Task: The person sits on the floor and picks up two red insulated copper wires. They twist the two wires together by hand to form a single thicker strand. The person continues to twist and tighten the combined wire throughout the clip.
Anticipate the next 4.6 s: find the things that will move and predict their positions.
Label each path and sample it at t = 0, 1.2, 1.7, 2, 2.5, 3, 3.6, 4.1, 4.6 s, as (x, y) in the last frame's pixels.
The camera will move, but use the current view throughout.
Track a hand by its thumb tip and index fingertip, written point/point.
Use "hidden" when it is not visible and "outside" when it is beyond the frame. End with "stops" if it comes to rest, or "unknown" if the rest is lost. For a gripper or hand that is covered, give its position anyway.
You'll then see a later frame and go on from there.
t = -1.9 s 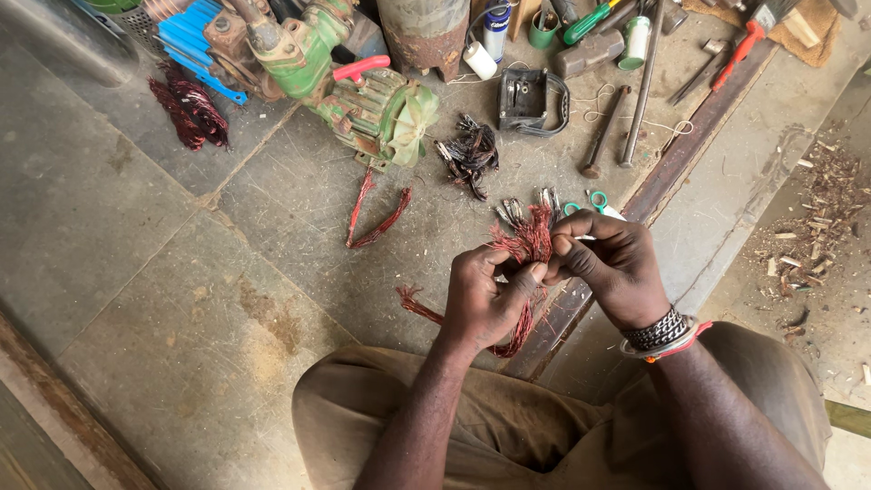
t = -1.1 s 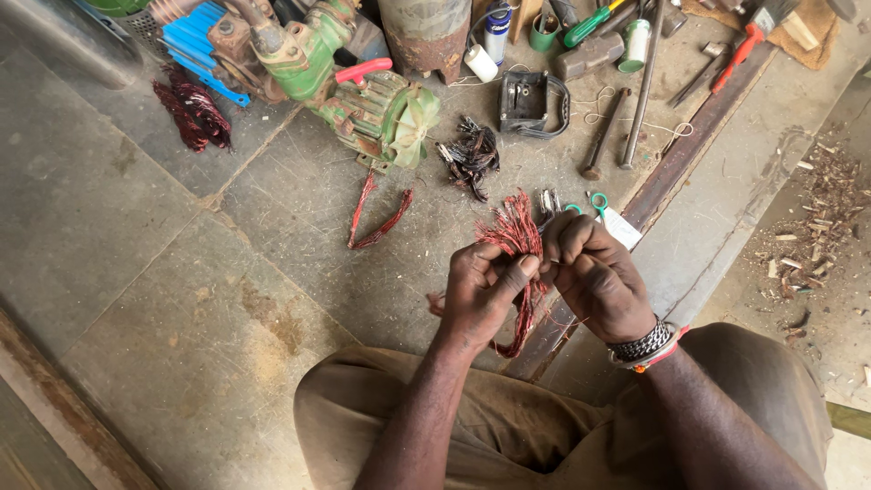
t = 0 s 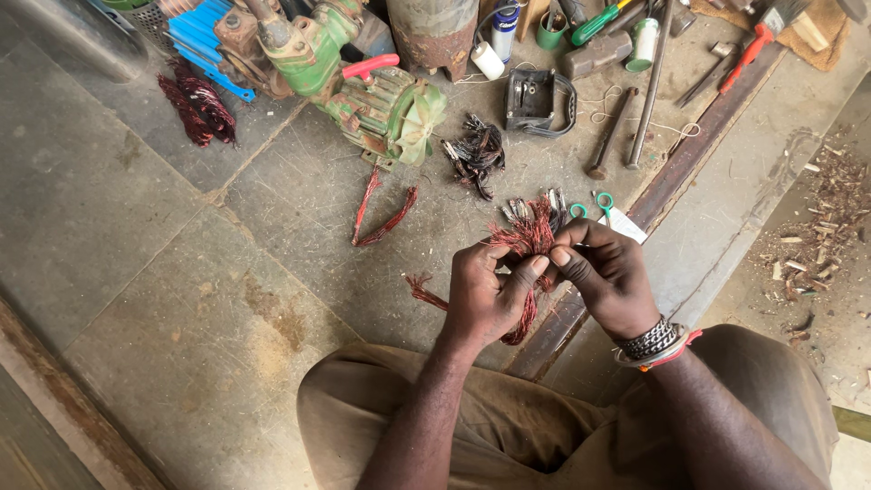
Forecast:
right hand: (558, 254)/(554, 252) (578, 260)/(561, 254) (557, 257)/(549, 242) (554, 260)/(549, 248) (554, 261)/(550, 247) (555, 257)/(558, 251) (575, 263)/(569, 254) (582, 253)/(563, 243) (577, 259)/(562, 247)

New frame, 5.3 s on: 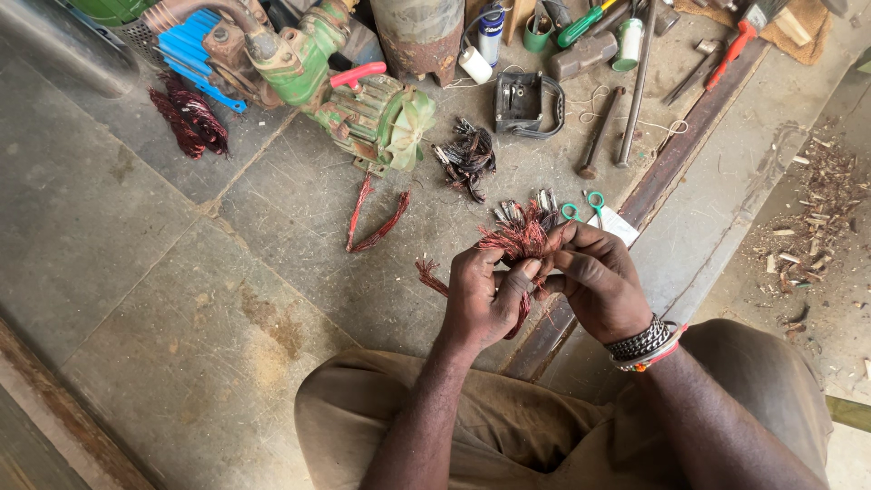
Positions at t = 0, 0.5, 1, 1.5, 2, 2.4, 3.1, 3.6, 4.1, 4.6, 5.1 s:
bundle of red copper wires: (529, 252) (528, 252) (536, 255) (530, 256) (521, 261) (503, 254) (490, 252) (513, 254) stops
left hand: (533, 260)/(536, 259) (532, 259)/(534, 262) (538, 265)/(542, 263) (531, 269)/(542, 262) (527, 265)/(534, 271) (509, 250)/(517, 247) (486, 236)/(496, 239) (517, 251)/(524, 240) stops
right hand: (568, 258)/(550, 246) (568, 257)/(551, 243) (573, 255)/(564, 247) (588, 244)/(571, 234) (562, 250)/(549, 256) (554, 264)/(543, 245) (537, 285)/(535, 279) (537, 264)/(532, 256) stops

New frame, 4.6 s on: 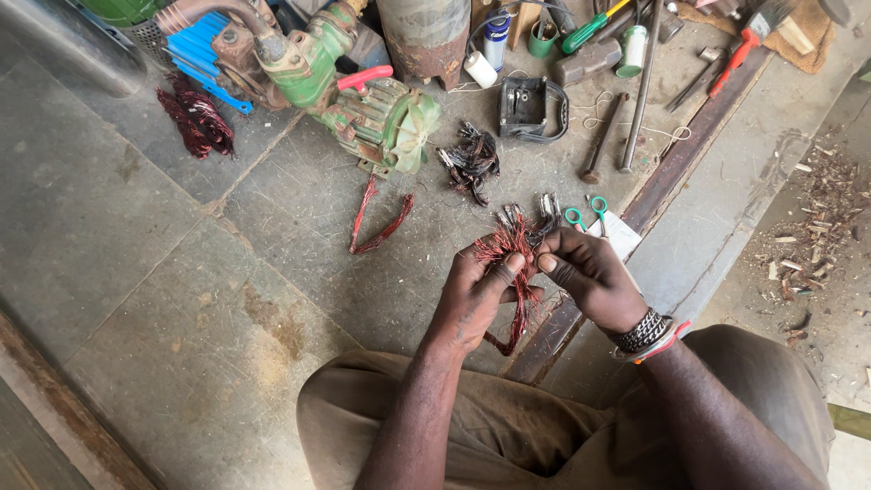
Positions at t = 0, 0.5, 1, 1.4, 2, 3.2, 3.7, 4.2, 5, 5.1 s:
left hand: (519, 255)/(530, 245) (521, 255)/(531, 246) (520, 255)/(534, 247) (510, 249)/(522, 250) (521, 253)/(528, 250) (525, 256)/(534, 256) (528, 262)/(541, 261) (528, 269)/(534, 262) (529, 274)/(534, 275) (527, 274)/(533, 274)
right hand: (542, 262)/(536, 264) (539, 265)/(531, 260) (547, 262)/(530, 256) (568, 259)/(555, 262) (536, 275)/(530, 270) (535, 282)/(532, 276) (547, 288)/(551, 285) (540, 285)/(537, 276) (547, 293)/(542, 288) (548, 292)/(540, 288)

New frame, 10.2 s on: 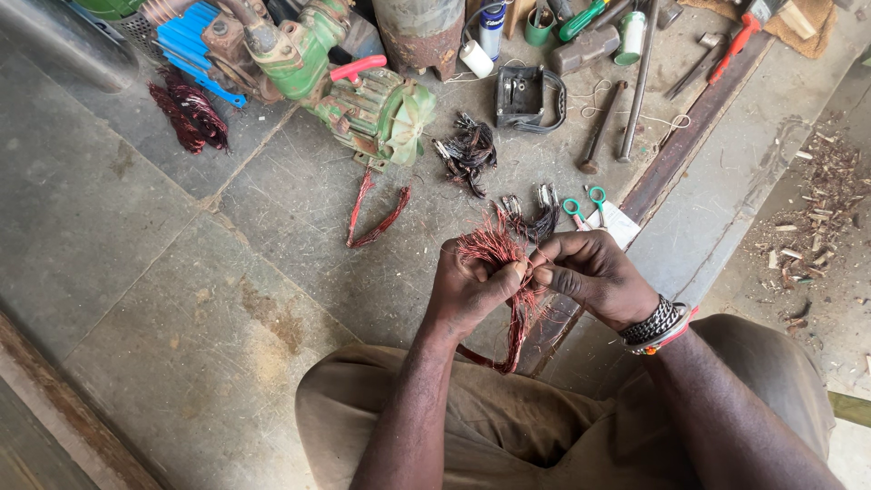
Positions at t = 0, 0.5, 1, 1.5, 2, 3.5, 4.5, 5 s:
left hand: (518, 267)/(520, 262) (519, 268)/(522, 264) (521, 270)/(523, 267) (518, 268)/(519, 264) (518, 269)/(521, 262) (525, 264)/(532, 247) (517, 262)/(521, 246) (518, 252)/(520, 238)
right hand: (544, 276)/(532, 270) (544, 276)/(533, 271) (541, 277)/(536, 272) (539, 275)/(530, 272) (538, 276)/(532, 272) (534, 273)/(540, 259) (589, 258)/(560, 254) (545, 268)/(536, 258)

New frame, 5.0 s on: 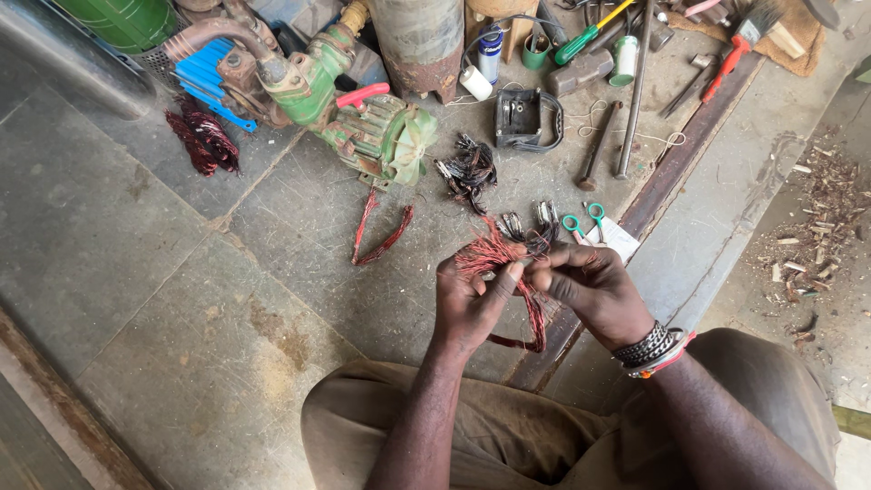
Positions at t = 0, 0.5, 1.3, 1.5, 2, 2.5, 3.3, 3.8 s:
right hand: (543, 281)/(535, 271) (541, 273)/(533, 269) (545, 265)/(540, 255) (546, 267)/(541, 257) (561, 269)/(559, 267) (558, 264)/(550, 254) (548, 263)/(543, 255) (555, 266)/(544, 253)

